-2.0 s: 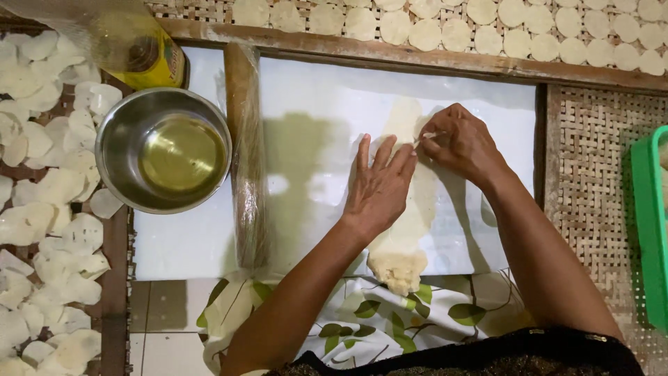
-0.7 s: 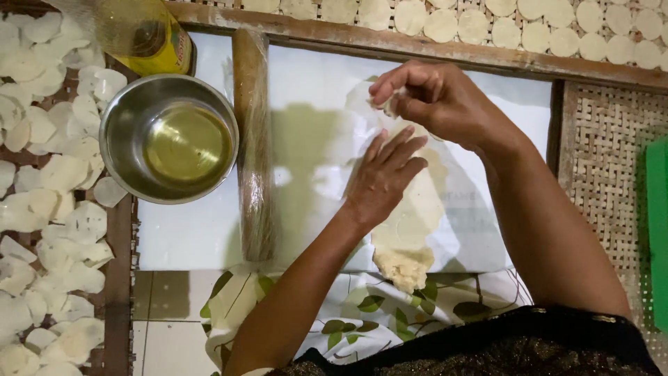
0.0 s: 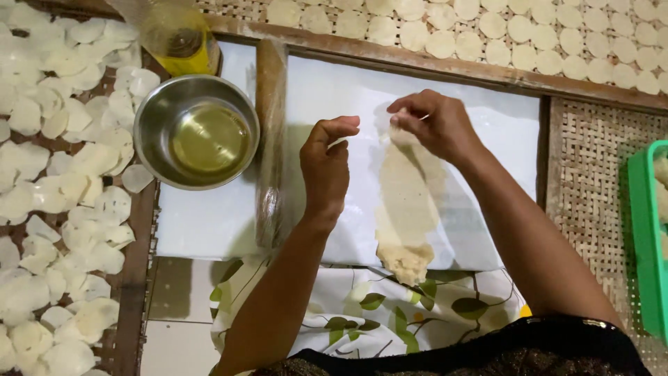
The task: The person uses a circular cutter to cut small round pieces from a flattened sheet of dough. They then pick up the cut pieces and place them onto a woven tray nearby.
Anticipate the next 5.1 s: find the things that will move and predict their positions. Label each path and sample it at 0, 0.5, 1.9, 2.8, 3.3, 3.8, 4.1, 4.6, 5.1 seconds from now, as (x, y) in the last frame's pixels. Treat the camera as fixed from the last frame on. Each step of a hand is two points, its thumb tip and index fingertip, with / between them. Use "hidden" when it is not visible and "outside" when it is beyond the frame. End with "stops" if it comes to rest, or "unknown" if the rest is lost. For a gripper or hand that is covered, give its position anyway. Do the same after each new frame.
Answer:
small dough scrap: (402, 129) (393, 135) hidden hidden (415, 144) (397, 135) (385, 130) (364, 120) (469, 157)
left hand: (344, 149)/(357, 132) (345, 151)/(356, 132) (354, 154)/(366, 133) (355, 157)/(369, 135) (355, 160)/(370, 137) (357, 159)/(372, 138) (357, 160)/(371, 137) (350, 163)/(363, 137) (352, 162)/(364, 135)
right hand: (395, 122)/(393, 111) (392, 136)/(390, 127) (392, 146)/(393, 141) (391, 147)/(388, 147) (421, 167)/(423, 163) (389, 137)/(388, 131) (384, 127)/(373, 128) (371, 120)/(369, 118) (481, 153)/(474, 149)

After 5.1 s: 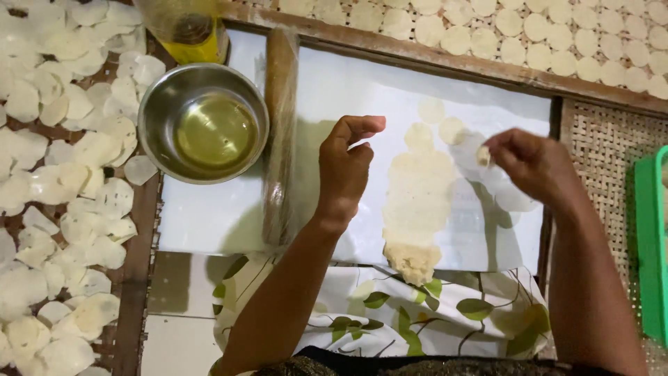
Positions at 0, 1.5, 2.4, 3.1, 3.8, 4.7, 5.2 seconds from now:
small dough scrap: (483, 156) hidden hidden hidden hidden (489, 177) (489, 177)
left hand: (365, 157)/(379, 130) (372, 156)/(389, 133) (375, 161)/(393, 138) (377, 162)/(395, 137) (379, 164)/(397, 139) (376, 171)/(393, 146) (376, 169)/(392, 145)
right hand: (496, 152)/(489, 148) (430, 154)/(432, 151) (444, 143)/(448, 144) (447, 160)/(438, 154) (441, 164)/(441, 158) (502, 163)/(497, 157) (513, 158)/(500, 155)

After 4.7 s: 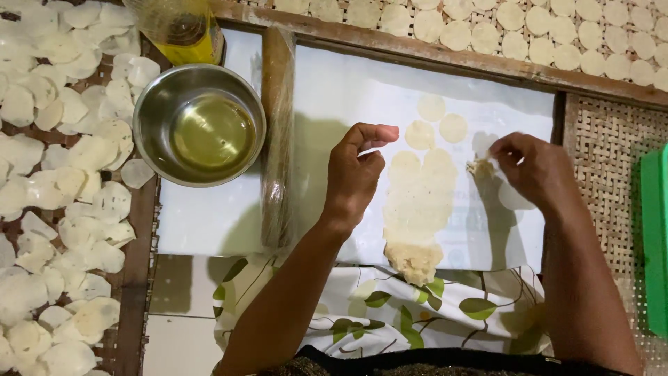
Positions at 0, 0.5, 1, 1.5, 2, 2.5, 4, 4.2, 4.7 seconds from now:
right hand: (501, 158)/(496, 152) (512, 153)/(499, 150) (464, 157)/(441, 151) (482, 145)/(463, 137) (440, 147)/(442, 145) (445, 143)/(448, 142) (522, 156)/(516, 150) (504, 166)/(505, 157) (503, 165)/(499, 158)

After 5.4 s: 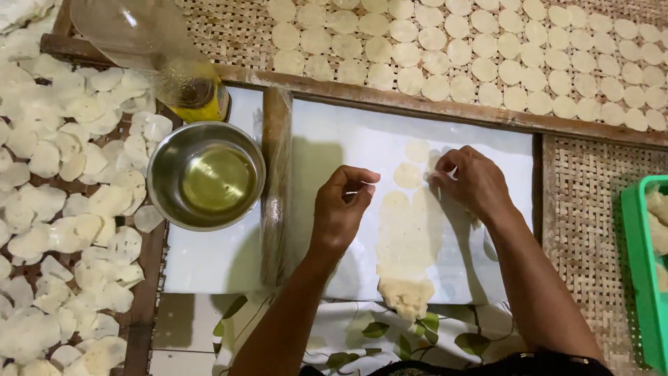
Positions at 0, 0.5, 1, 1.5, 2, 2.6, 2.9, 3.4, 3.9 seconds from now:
round dough piece: (438, 170) (436, 162) (459, 150) (444, 68) outside outside stops
thin white pick: (449, 174) hidden hidden hidden hidden outside outside hidden hidden
right hand: (439, 180)/(443, 172) (437, 177)/(440, 171) (476, 148)/(473, 144) (472, 54)/(463, 45) outside outside outside outside outside

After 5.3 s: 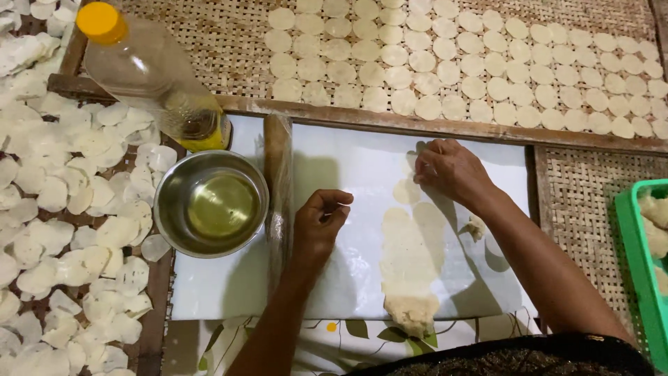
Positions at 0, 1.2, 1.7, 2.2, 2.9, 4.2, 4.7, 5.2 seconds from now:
round dough piece: (415, 163) (416, 164) (417, 121) (315, 11) (296, 3) (291, 6) (294, 8) (299, 11)
thin white pick: hidden (445, 159) hidden hidden hidden outside outside hidden
left hand: (346, 210)/(346, 201) (350, 214)/(352, 203) (351, 224)/(357, 205) (353, 235)/(364, 213) (369, 244)/(375, 242) (349, 236)/(357, 232) (346, 237)/(354, 235) (339, 230)/(354, 233)
right hand: (422, 177)/(425, 170) (431, 163)/(431, 157) (436, 109)/(426, 109) outside outside outside (312, 3)/outside (315, 11)/(304, 0)

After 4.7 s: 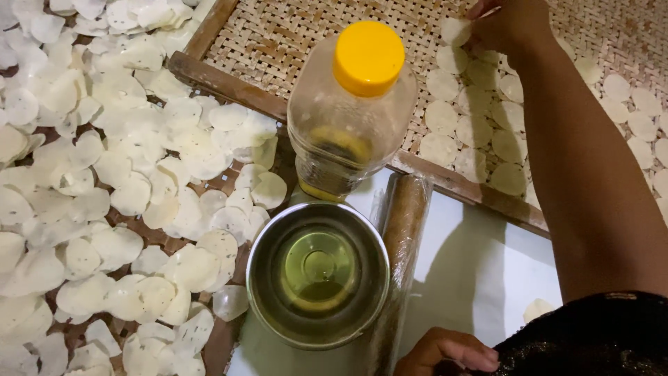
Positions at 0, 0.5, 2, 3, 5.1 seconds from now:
round dough piece: (539, 311) (539, 311) (539, 311) (550, 296) outside
left hand: (470, 369)/(478, 366) (467, 359)/(483, 368) (455, 305)/(452, 291) (461, 313)/(465, 300) unknown
right hand: (480, 33)/(471, 19) (479, 43)/(471, 26) (553, 316)/(550, 309) (567, 289)/(556, 279) outside

